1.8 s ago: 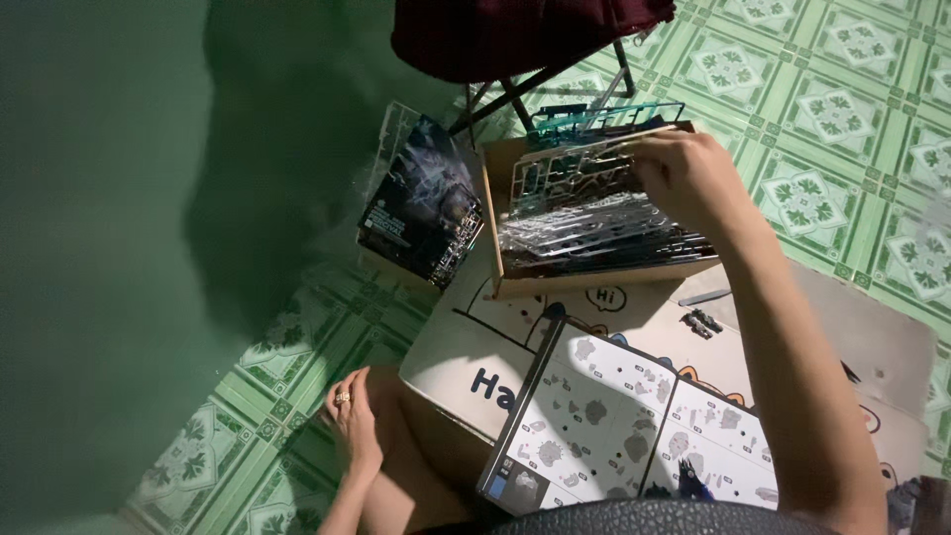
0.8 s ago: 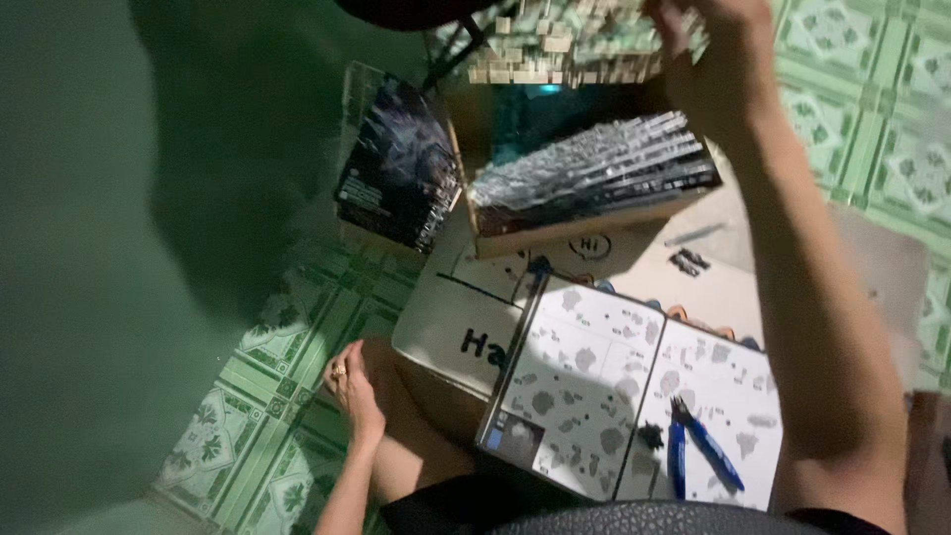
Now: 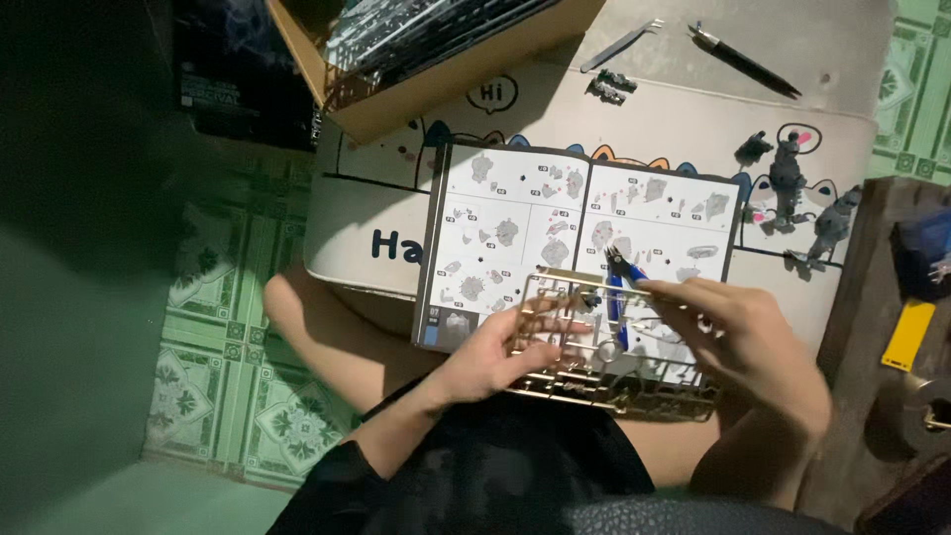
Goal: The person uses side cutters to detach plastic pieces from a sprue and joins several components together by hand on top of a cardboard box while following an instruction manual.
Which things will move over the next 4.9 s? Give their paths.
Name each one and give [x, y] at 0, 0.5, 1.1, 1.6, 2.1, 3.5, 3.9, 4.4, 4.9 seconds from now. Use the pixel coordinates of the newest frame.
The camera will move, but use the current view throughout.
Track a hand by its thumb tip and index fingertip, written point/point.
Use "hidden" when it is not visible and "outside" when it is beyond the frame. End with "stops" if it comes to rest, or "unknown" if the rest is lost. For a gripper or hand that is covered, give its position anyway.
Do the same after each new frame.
gold plastic sprue: [617, 345] [583, 311] [600, 329] [615, 329] [619, 324] [656, 325] [680, 303] [703, 293] [715, 318]
blue-handled side cutters: [626, 287] [626, 287] [626, 287] [628, 276] [639, 284] [760, 370] [783, 365] [725, 382] [673, 397]
left hand: [561, 350]/[580, 302] [488, 285]/[527, 280] [506, 315]/[544, 296] [512, 302]/[557, 295] [506, 298]/[556, 292] [564, 294]/[588, 282] [608, 349]/[612, 326] [622, 345]/[626, 331] [627, 364]/[623, 345]
right hand: [659, 322]/[637, 285] [666, 292]/[681, 259] [642, 306]/[663, 259] [621, 323]/[659, 266] [697, 292]/[660, 277] [729, 373]/[741, 333] [757, 363]/[755, 380] [739, 382]/[728, 351] [641, 399]/[657, 362]

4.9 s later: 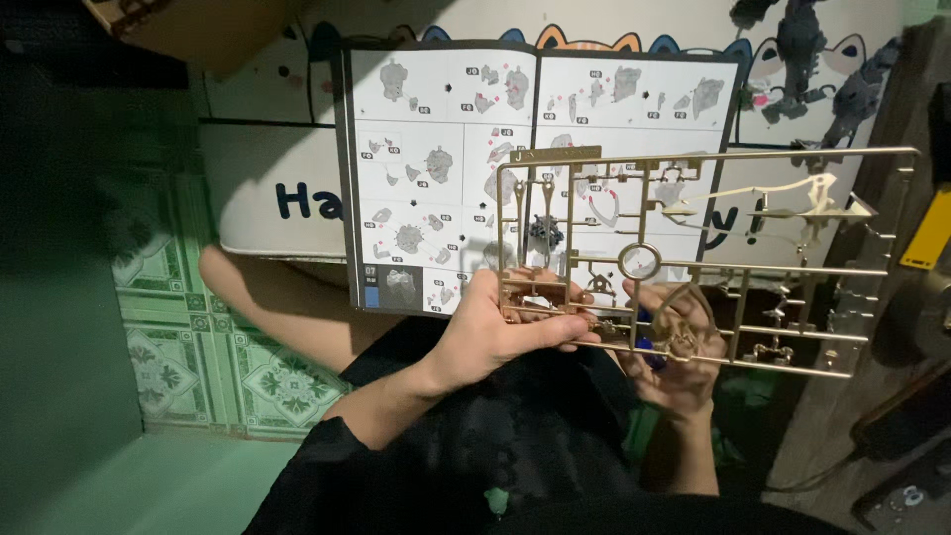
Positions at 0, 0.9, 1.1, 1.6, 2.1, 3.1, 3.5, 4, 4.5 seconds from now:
gold plastic sprue: [691, 260] [697, 282] [700, 280] [702, 282] [699, 282] [699, 276] [616, 371] [626, 293] [599, 414]
blue-handled side cutters: [648, 345] [644, 355] [645, 356] [635, 345] [629, 342] [625, 340] [776, 326] [675, 369] [656, 362]
left hand: [584, 328]/[583, 300] [587, 342]/[588, 317] [588, 343]/[590, 318] [588, 344]/[590, 319] [585, 342]/[589, 318] [580, 339]/[584, 312] [554, 289]/[555, 332] [530, 296]/[545, 278] [583, 346]/[582, 369]
right hand: [615, 346]/[631, 303] [626, 363]/[632, 329] [625, 359]/[625, 326] [616, 356]/[621, 311] [610, 356]/[619, 315] [690, 315]/[628, 310] [798, 367]/[739, 295] [633, 357]/[649, 336] [628, 361]/[608, 305]

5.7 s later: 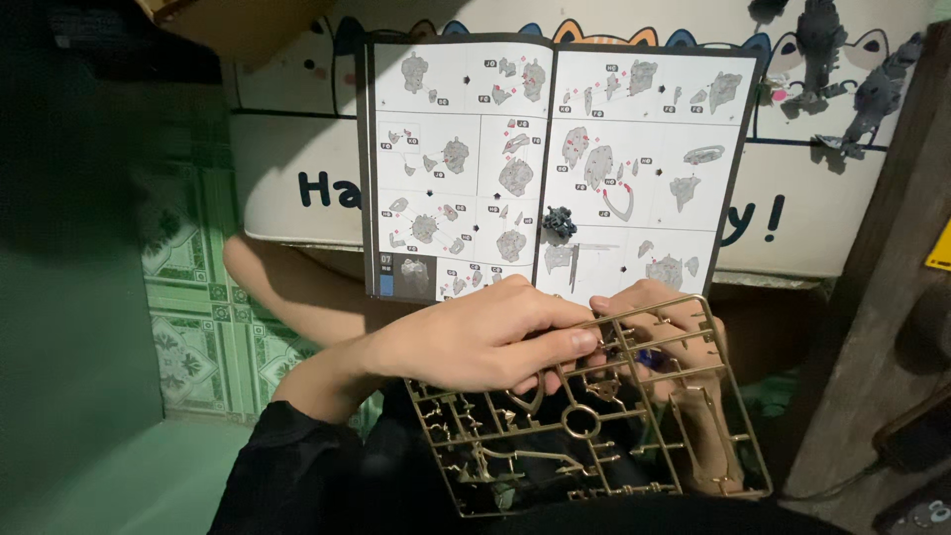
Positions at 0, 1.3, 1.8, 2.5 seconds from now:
gold plastic sprue: [588, 416] [582, 333] [607, 262] [530, 119]
blue-handled side cutters: [645, 357] [711, 320] [749, 238] [697, 198]
left hand: [589, 340]/[557, 385] [574, 272]/[581, 289] [623, 182]/[621, 172] [390, 154]/[426, 141]
right hand: [610, 345]/[602, 294] [682, 330]/[679, 293] [733, 244]/[710, 219] [639, 220]/[648, 168]

